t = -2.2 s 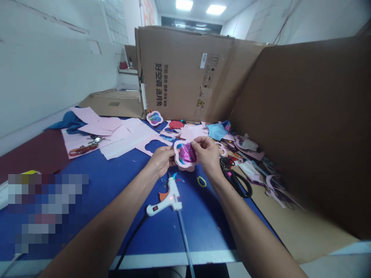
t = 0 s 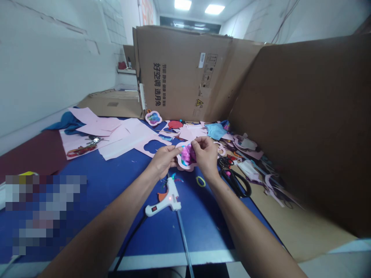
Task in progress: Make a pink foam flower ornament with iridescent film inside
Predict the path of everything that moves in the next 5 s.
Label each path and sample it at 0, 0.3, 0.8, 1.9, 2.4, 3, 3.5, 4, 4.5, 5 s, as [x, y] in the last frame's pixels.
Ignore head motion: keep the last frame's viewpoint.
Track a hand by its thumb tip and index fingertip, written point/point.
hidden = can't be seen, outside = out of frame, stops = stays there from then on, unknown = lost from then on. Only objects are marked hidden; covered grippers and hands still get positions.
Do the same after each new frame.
pink foam flower with iridescent film: [186, 155] [184, 155] [184, 156] [182, 158] [182, 158] [182, 159] [179, 153] stops
pink foam flower outline ring: [186, 155] [184, 155] [185, 156] [183, 158] [183, 158] [182, 159] [179, 153] stops
left hand: [186, 147]/[183, 152] [184, 149]/[179, 153] [186, 151]/[181, 153] [180, 147]/[180, 151] [180, 147]/[180, 151] [184, 148]/[180, 154] [176, 143]/[174, 147] stops
right hand: [193, 141]/[195, 143] [191, 140]/[191, 142] [187, 144]/[188, 147] [184, 144]/[186, 150] [184, 144]/[186, 151] [183, 144]/[185, 150] [189, 142]/[189, 151] [178, 155]/[183, 153] [180, 155]/[183, 153] [180, 156]/[181, 149]

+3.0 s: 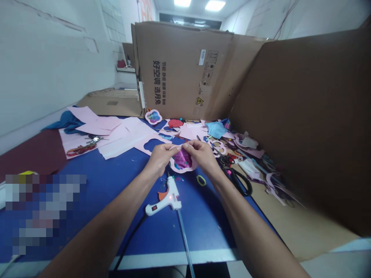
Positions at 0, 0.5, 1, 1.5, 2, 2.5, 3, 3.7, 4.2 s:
pink foam flower with iridescent film: [182, 158] [179, 152] stops
pink foam flower outline ring: [183, 158] [179, 152] stops
left hand: [185, 147]/[180, 153] [176, 142]/[174, 146] stops
right hand: [183, 143]/[185, 149] [189, 140]/[189, 149] [179, 153]/[183, 152] [180, 154]/[183, 152] [180, 155]/[181, 148] [180, 155]/[180, 148] [182, 153]/[183, 146] [187, 142]/[186, 144] [179, 155]/[182, 147]

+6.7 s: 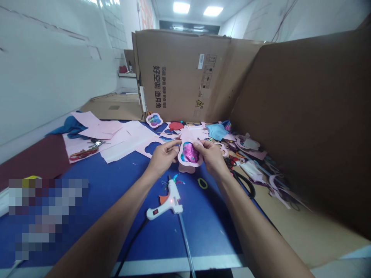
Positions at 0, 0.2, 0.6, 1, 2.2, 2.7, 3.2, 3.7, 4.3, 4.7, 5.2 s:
pink foam flower with iridescent film: [190, 153] [191, 152] [190, 151] [187, 153] [175, 152] [176, 153] [174, 150] [175, 150] [177, 152] [177, 152] [179, 155]
pink foam flower outline ring: [190, 153] [191, 152] [191, 151] [187, 153] [175, 152] [176, 153] [174, 150] [175, 150] [177, 152] [177, 152] [179, 155]
left hand: [182, 149]/[184, 142] [183, 150]/[186, 143] [186, 152]/[184, 138] [183, 147]/[182, 146] [175, 141]/[171, 145] [176, 142]/[173, 145] [171, 140]/[168, 143] [173, 140]/[170, 143] [175, 142]/[173, 146] [175, 142]/[173, 145] [179, 145]/[175, 149]
right hand: [192, 142]/[195, 148] [192, 143]/[196, 148] [192, 142]/[195, 147] [189, 143]/[192, 149] [182, 147]/[185, 154] [179, 152]/[184, 157] [185, 145]/[185, 152] [180, 152]/[185, 156] [179, 155]/[183, 150] stops

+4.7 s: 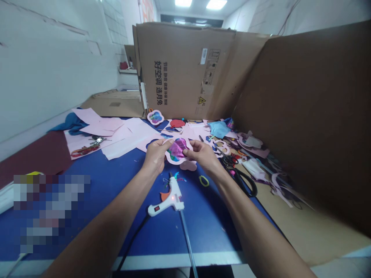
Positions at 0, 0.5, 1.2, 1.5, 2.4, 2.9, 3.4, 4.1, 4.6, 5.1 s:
pink foam flower with iridescent film: [179, 149] [181, 152] [181, 152] [183, 155] [183, 155] [184, 155] [183, 156] [185, 160] [193, 154] [193, 153]
pink foam flower outline ring: [179, 149] [181, 152] [181, 152] [183, 155] [183, 155] [184, 155] [183, 156] [185, 160] [193, 154] [193, 153]
left hand: [177, 140]/[175, 142] [180, 143]/[177, 146] [180, 143]/[178, 145] [183, 146]/[180, 149] [181, 143]/[180, 150] [182, 143]/[179, 150] [182, 144]/[180, 150] [186, 147]/[182, 153] [192, 156]/[188, 157] [192, 157]/[187, 157]
right hand: [181, 151]/[184, 148] [181, 150]/[185, 146] [182, 149]/[185, 146] [183, 148]/[186, 143] [184, 147]/[187, 144] [184, 147]/[187, 144] [184, 147]/[186, 144] [183, 147]/[185, 152] [192, 142]/[194, 147] [194, 140]/[195, 144]

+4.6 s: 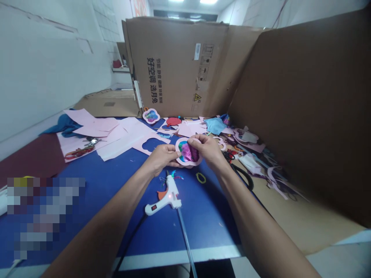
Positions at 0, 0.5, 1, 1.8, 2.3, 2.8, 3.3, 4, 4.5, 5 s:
left hand: [188, 154]/[183, 155] [188, 155]/[183, 155] [190, 158]/[185, 154] [191, 158]/[186, 154] [187, 149]/[183, 153] [186, 148]/[182, 150] [183, 143]/[180, 144] stops
right hand: [187, 140]/[190, 145] [189, 138]/[191, 142] [190, 136]/[191, 139] [190, 135]/[191, 137] [189, 136]/[190, 139] [185, 138]/[188, 141] [180, 143]/[182, 145] [179, 143]/[182, 145] [182, 140]/[183, 144] [182, 139]/[183, 145]

